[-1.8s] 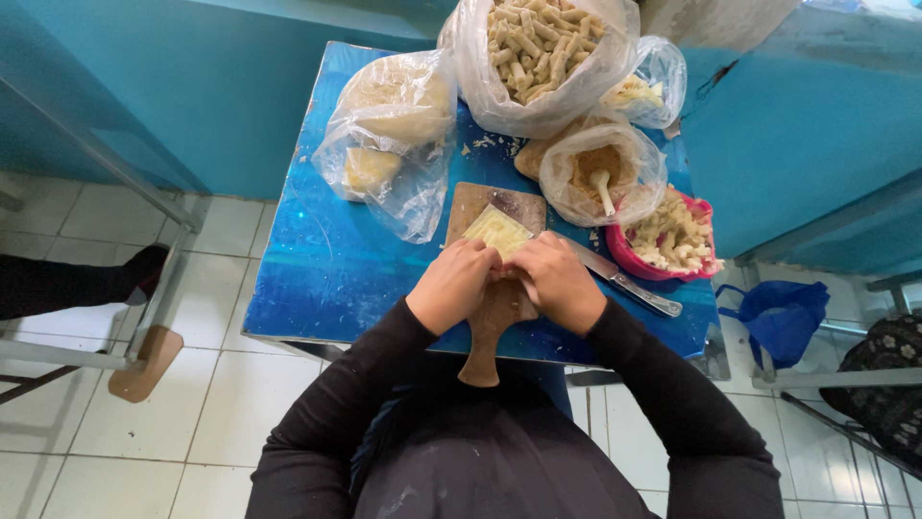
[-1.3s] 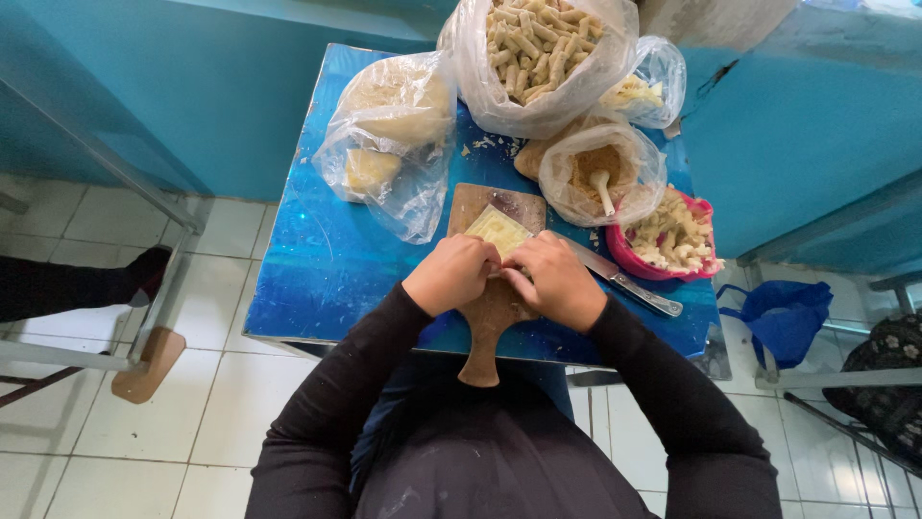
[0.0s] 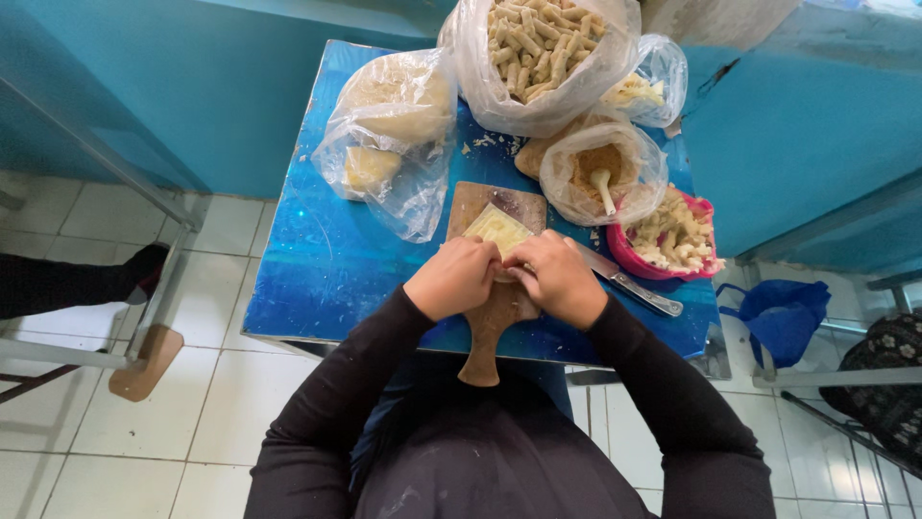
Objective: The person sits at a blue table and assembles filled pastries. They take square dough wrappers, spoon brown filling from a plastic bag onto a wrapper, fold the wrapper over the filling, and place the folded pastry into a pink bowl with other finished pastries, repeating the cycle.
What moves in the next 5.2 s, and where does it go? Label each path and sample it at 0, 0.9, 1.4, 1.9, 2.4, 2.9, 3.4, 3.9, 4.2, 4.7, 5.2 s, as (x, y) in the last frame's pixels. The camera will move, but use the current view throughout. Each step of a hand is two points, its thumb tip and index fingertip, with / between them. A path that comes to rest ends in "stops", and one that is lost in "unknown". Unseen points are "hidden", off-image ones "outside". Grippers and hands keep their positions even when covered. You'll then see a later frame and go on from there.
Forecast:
yellow dough wrapper: (501, 264) (501, 257) (497, 256) (492, 254) (492, 241) (504, 224) (526, 211) hidden hidden hidden hidden
left hand: (493, 267)/(490, 268) (487, 264)/(492, 260) (491, 264)/(487, 261) (486, 262)/(483, 256) (484, 253)/(487, 240) (488, 255)/(487, 215) (510, 225)/(516, 193) (530, 66)/outside (515, 150)/(513, 98) (486, 147)/(475, 108) (485, 182)/(480, 145)
right hand: (513, 275)/(511, 267) (514, 264)/(510, 261) (508, 265)/(510, 258) (502, 261)/(500, 255) (509, 257)/(495, 245) (523, 227)/(515, 206) (562, 221)/(568, 194) (567, 245)/(574, 227) (544, 263)/(552, 237) (524, 294)/(539, 284) (523, 302)/(537, 295)

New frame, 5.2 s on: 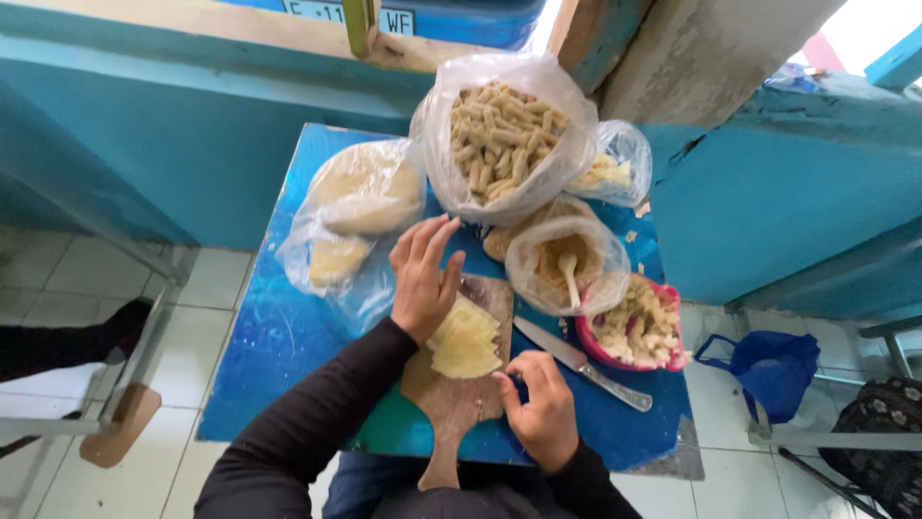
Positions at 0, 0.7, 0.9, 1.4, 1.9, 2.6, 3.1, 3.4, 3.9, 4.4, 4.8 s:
white plastic spoon: (571, 278) (571, 278) (571, 278) (582, 247) (586, 250) (587, 254) (542, 304) (509, 337) (503, 351) (559, 284) (559, 284)
left hand: (460, 256)/(454, 223) (453, 240)/(448, 210) (455, 238)/(451, 209) (471, 303)/(474, 268) (462, 357)/(446, 347) (463, 355)/(452, 346) (460, 354)/(450, 350) (455, 351)/(443, 347) (455, 348)/(449, 346) (462, 352)/(460, 350) (468, 349)/(466, 332)
right hand: (498, 377)/(512, 370) (517, 348)/(531, 340) (552, 328)/(565, 313) (581, 251)/(583, 245) (591, 225)/(594, 229) (603, 233)/(598, 239) (572, 287)/(563, 290) (530, 334)/(530, 330) (526, 362)/(518, 357) (546, 300)/(576, 245) (609, 310)/(555, 289)

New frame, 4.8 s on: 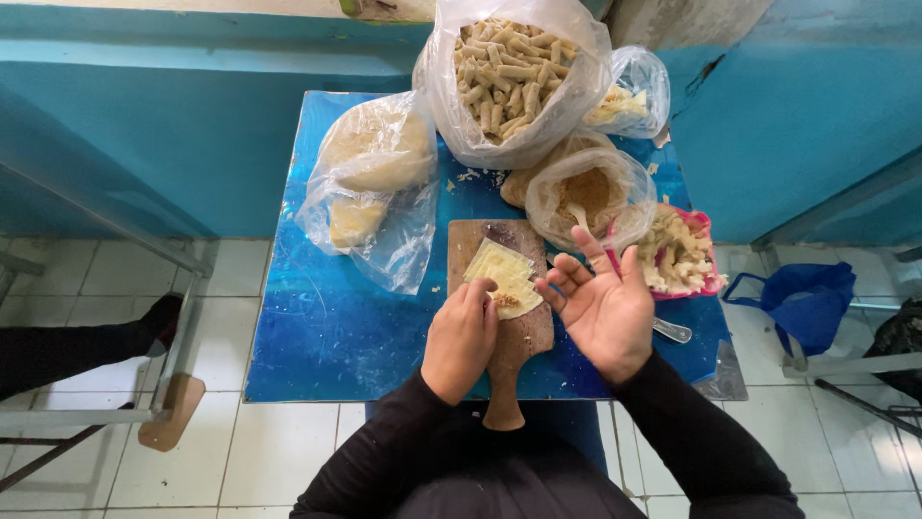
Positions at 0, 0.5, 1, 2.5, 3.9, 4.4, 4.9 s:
left hand: (494, 302)/(491, 285) (495, 304)/(492, 288) (496, 304)/(493, 289) (499, 297)/(503, 281) (495, 313)/(500, 294) (481, 313)/(484, 306) (496, 314)/(494, 291)
right hand: (636, 247)/(577, 233) (669, 255)/(621, 236) (715, 294)/(657, 272) (529, 301)/(537, 296) (520, 320)/(523, 303) (512, 302)/(519, 298) (512, 298)/(519, 294)

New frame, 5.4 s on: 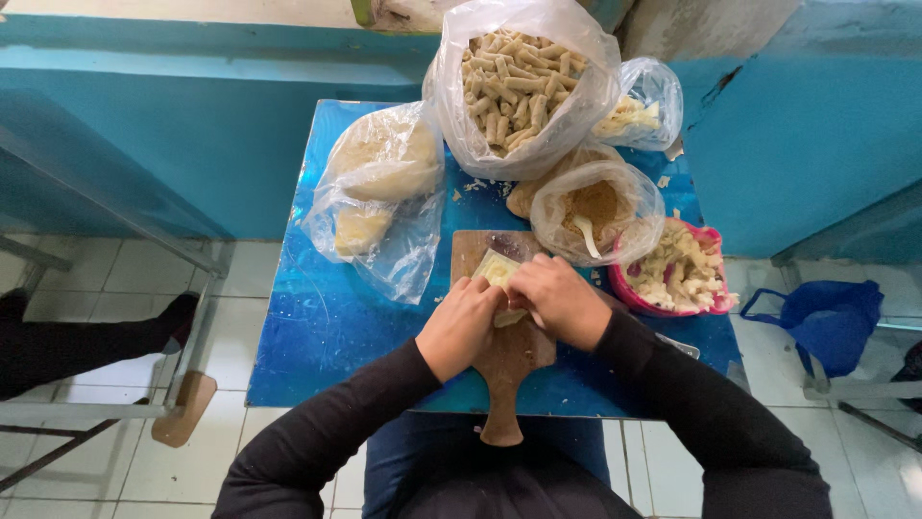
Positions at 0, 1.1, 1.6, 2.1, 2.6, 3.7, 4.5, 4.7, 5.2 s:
white plastic spoon: (588, 235) (588, 235) (588, 235) (588, 235) hidden (596, 206) (619, 205) (595, 241) (523, 326)
stack of dough wrappers: (498, 274) (498, 274) (498, 274) (498, 274) (498, 274) (538, 295) (504, 306) (496, 304) (496, 304)
yellow dough wrapper: (506, 294) (510, 302) (508, 300) (501, 284) (537, 207) hidden hidden hidden hidden
yellow dough wrapper: hidden hidden hidden hidden (509, 303) (541, 301) (507, 315) stops
left hand: (492, 316)/(501, 308) (497, 309)/(497, 305) (494, 309)/(493, 305) (491, 303)/(495, 278) (490, 296)/(465, 282) (523, 284)/(520, 258) (484, 309)/(488, 300) (477, 316)/(476, 298) (487, 326)/(478, 319)
right hand: (519, 307)/(519, 301) (524, 305)/(523, 299) (519, 305)/(519, 296) (529, 303)/(506, 284) (547, 230)/(555, 216) (596, 207)/(597, 199) (646, 189)/(636, 193) (628, 228)/(619, 228) (563, 347)/(536, 338)

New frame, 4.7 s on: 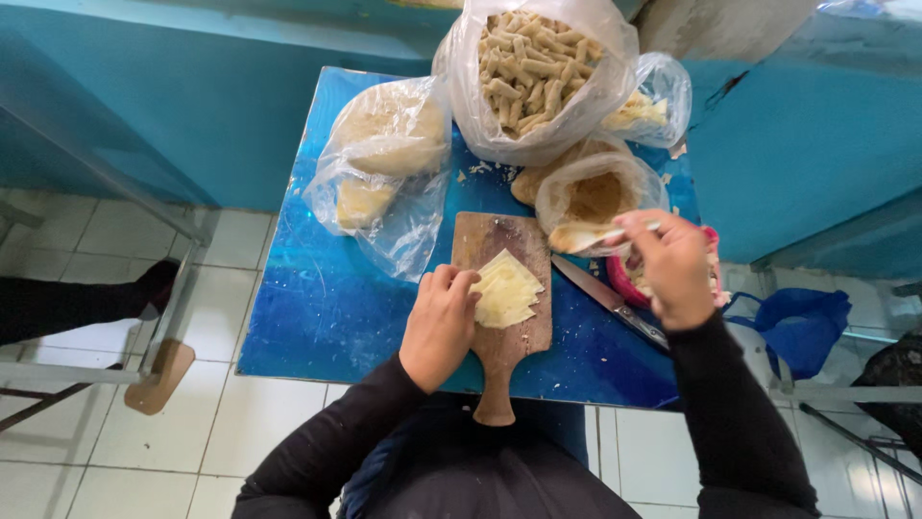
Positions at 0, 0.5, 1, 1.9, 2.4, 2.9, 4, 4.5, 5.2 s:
white plastic spoon: (595, 234) (520, 313) (618, 205) (595, 212) stops
left hand: (474, 300)/(474, 282) (483, 310)/(475, 303) (500, 303)/(496, 285) (495, 313)/(501, 283) (479, 317)/(498, 302) (497, 304)/(496, 303) (478, 301)/(484, 293) (468, 306)/(473, 300) (487, 303)/(481, 289)
right hand: (629, 222)/(619, 222) (557, 335)/(532, 325) (608, 211)/(619, 183) (518, 304)/(523, 292) (520, 327)/(506, 307) (517, 325)/(513, 311) (508, 296)/(505, 292) (501, 306)/(505, 295) (505, 291)/(505, 288)

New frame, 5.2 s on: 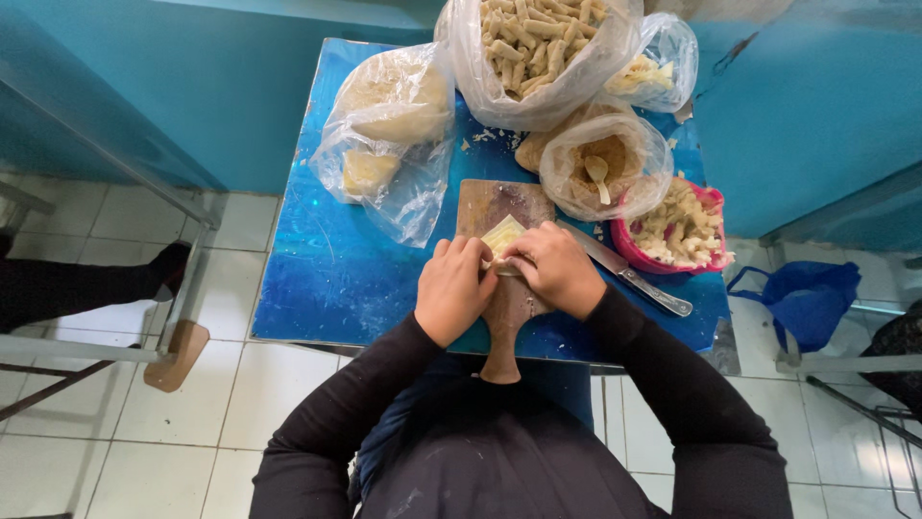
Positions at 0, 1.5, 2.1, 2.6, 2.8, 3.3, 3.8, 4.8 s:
yellow dough wrapper: (501, 264) (503, 264) (505, 263) (507, 252) (509, 255) (508, 245) (509, 239) (610, 37)
left hand: (492, 273)/(486, 259) (498, 272)/(501, 261) (493, 260)/(491, 263) (493, 250)/(495, 251) (494, 265)/(498, 261) (486, 261)/(496, 257) (490, 253)/(494, 249) (496, 259)/(501, 247)
right hand: (510, 262)/(510, 259) (514, 265)/(509, 259) (514, 271)/(515, 266) (516, 260)/(520, 254) (525, 262)/(514, 255) (520, 253)/(519, 248) (518, 252)/(519, 247) (622, 52)/(624, 22)

